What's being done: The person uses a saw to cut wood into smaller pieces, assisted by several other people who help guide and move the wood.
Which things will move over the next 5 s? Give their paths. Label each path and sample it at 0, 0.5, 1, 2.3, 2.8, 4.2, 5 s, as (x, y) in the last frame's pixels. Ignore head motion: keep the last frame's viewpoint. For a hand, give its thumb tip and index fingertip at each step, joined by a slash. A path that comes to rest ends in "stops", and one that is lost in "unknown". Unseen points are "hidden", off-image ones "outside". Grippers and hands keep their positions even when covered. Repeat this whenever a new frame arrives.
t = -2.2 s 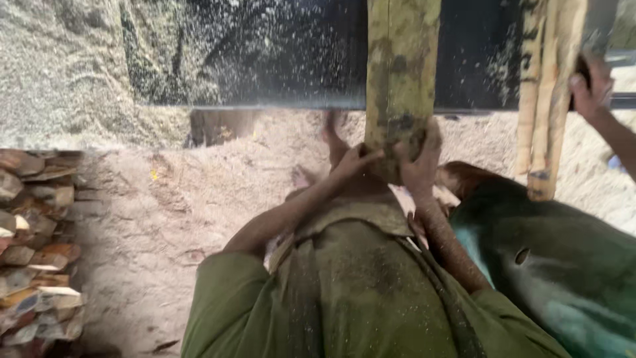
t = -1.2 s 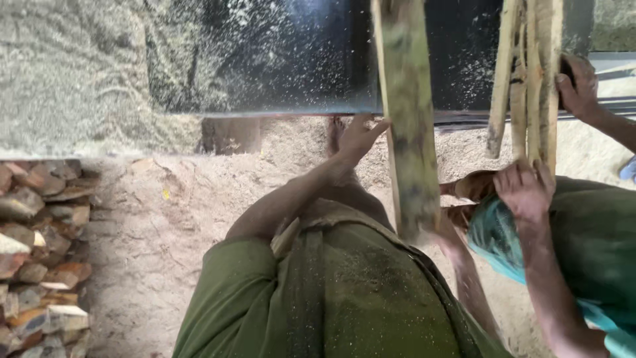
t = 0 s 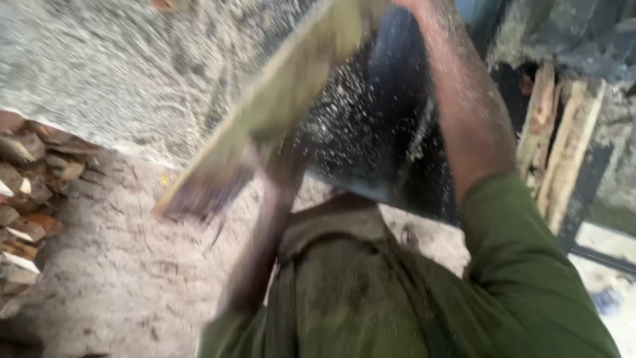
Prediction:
bark-covered wood slab: (273, 104) outside stops
left hand: (246, 157)/(282, 138) (319, 133)/(299, 120) (259, 139)/(238, 130) (257, 132)/(237, 124) (260, 126)/(238, 119) (269, 110)/(245, 102) (262, 110)/(239, 104)
right hand: (355, 78)/(342, 39) (430, 53)/(463, 23) (352, 121)/(364, 89) (516, 200)/(521, 197) (509, 221)/(530, 223) (455, 168)/(489, 159) (451, 172)/(481, 165)

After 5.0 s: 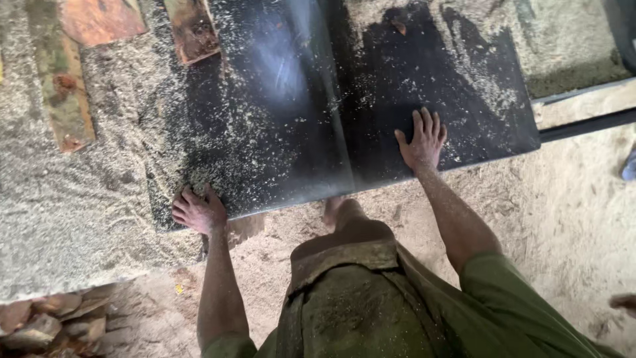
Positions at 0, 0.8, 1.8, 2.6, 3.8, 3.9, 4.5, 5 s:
left hand: (206, 178)/(186, 185) (204, 175)/(182, 184) (203, 176)/(177, 183) (212, 174)/(190, 179) (366, 224)/(366, 213) (371, 223)/(375, 213) (341, 231)/(337, 223) (220, 178)/(194, 174)
right hand: (396, 131)/(418, 110) (394, 130)/(416, 109) (390, 129)/(415, 105) (400, 124)/(420, 102) (404, 104)/(429, 85) (403, 102)/(430, 81) (408, 119)/(425, 97) (401, 135)/(420, 114)

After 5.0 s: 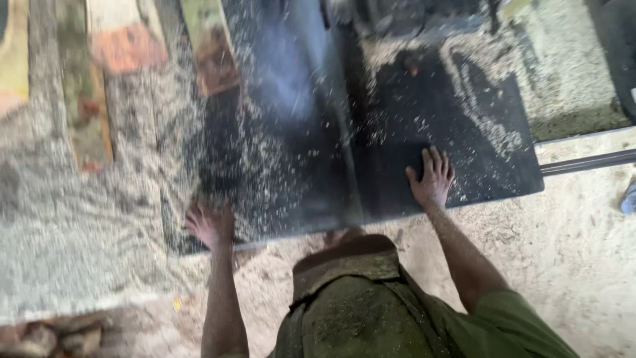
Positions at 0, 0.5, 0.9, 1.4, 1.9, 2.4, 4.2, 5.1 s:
bark-covered wood slab: (211, 45) (211, 45) (211, 45) (211, 45) (211, 45) (211, 45) hidden (342, 62)
left hand: (229, 200)/(204, 196) (226, 199)/(203, 195) (229, 196)/(200, 191) (227, 201)/(203, 197) (223, 205)/(197, 202) (228, 207)/(202, 204) (239, 196)/(210, 192) (363, 88)/(336, 64)
right hand: (408, 168)/(428, 148) (408, 173)/(427, 155) (406, 168)/(425, 147) (408, 173)/(425, 155) (367, 181)/(378, 151) (367, 97)/(379, 71) unknown

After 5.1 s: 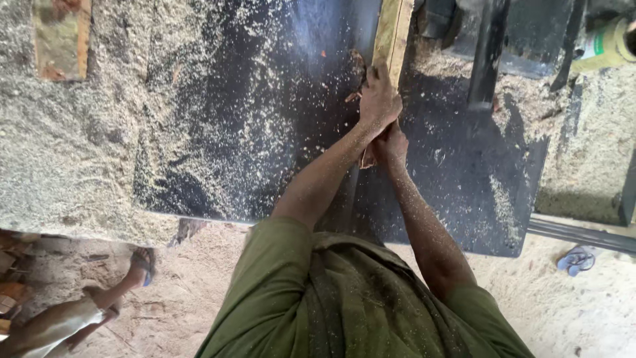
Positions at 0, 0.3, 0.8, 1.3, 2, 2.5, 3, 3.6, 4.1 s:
bark-covered wood slab: (386, 55) (382, 85) (371, 153) (324, 180) (313, 183) (305, 169) (254, 125) (191, 59) (191, 59)
thick log with orange end: outside outside outside outside outside outside outside outside (355, 139)
pale plank with reddish knotted end: hidden hidden hidden (385, 239) (434, 261) (434, 261) (466, 192) (496, 161) (500, 157)
left hand: (395, 92)/(379, 55) (392, 129)/(374, 94) (382, 218)/(356, 186) (310, 231)/(313, 221) (300, 246)/(295, 218) (300, 287)/(288, 255) (246, 184)/(251, 174) (324, 186)/(310, 162) (353, 114)/(325, 76)
right hand: (370, 125)/(388, 110) (368, 158)/(384, 147) (363, 242)/(375, 229) (374, 264)/(416, 236) (330, 198)/(338, 180) (315, 189)/(302, 182) (422, 159)/(484, 136) (452, 149)/(503, 129) (382, 121)/(380, 104)

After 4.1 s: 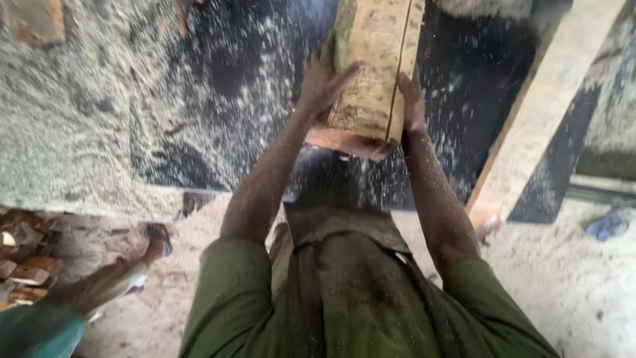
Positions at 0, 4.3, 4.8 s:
thick log with orange end: (368, 75) (380, 44) (361, 52)
wide pale sawn plank: (410, 70) (511, 111) (506, 125)
left hand: (366, 67)/(332, 24) outside (341, 88)/(322, 58)
right hand: (399, 74)/(397, 55) (483, 72)/(540, 57) (465, 127)/(518, 109)

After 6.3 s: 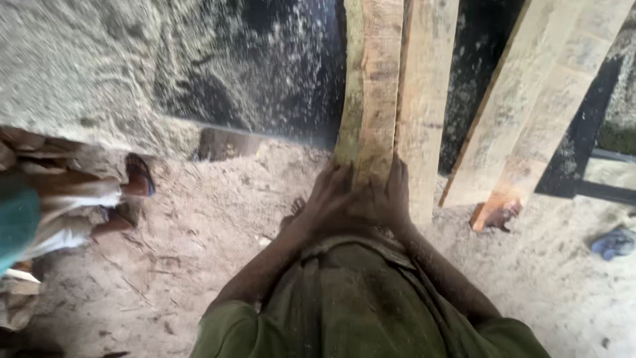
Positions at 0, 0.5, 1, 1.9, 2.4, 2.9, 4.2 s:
thick log with orange end: (370, 89) hidden hidden hidden outside (415, 5) hidden
pale sawn plank: (425, 104) (427, 107) (535, 155) (588, 41) stops
pale plank with dark streak: hidden hidden hidden hidden hidden outside (426, 96)
left hand: (368, 203)/(360, 163) (359, 28)/outside (268, 232)/(248, 211) (280, 204)/(268, 193) outside outside (386, 3)/outside
right hand: (371, 167)/(396, 138) (393, 117)/(456, 84) (518, 124)/(563, 105) (453, 139)/(485, 114) outside outside (396, 125)/(456, 92)

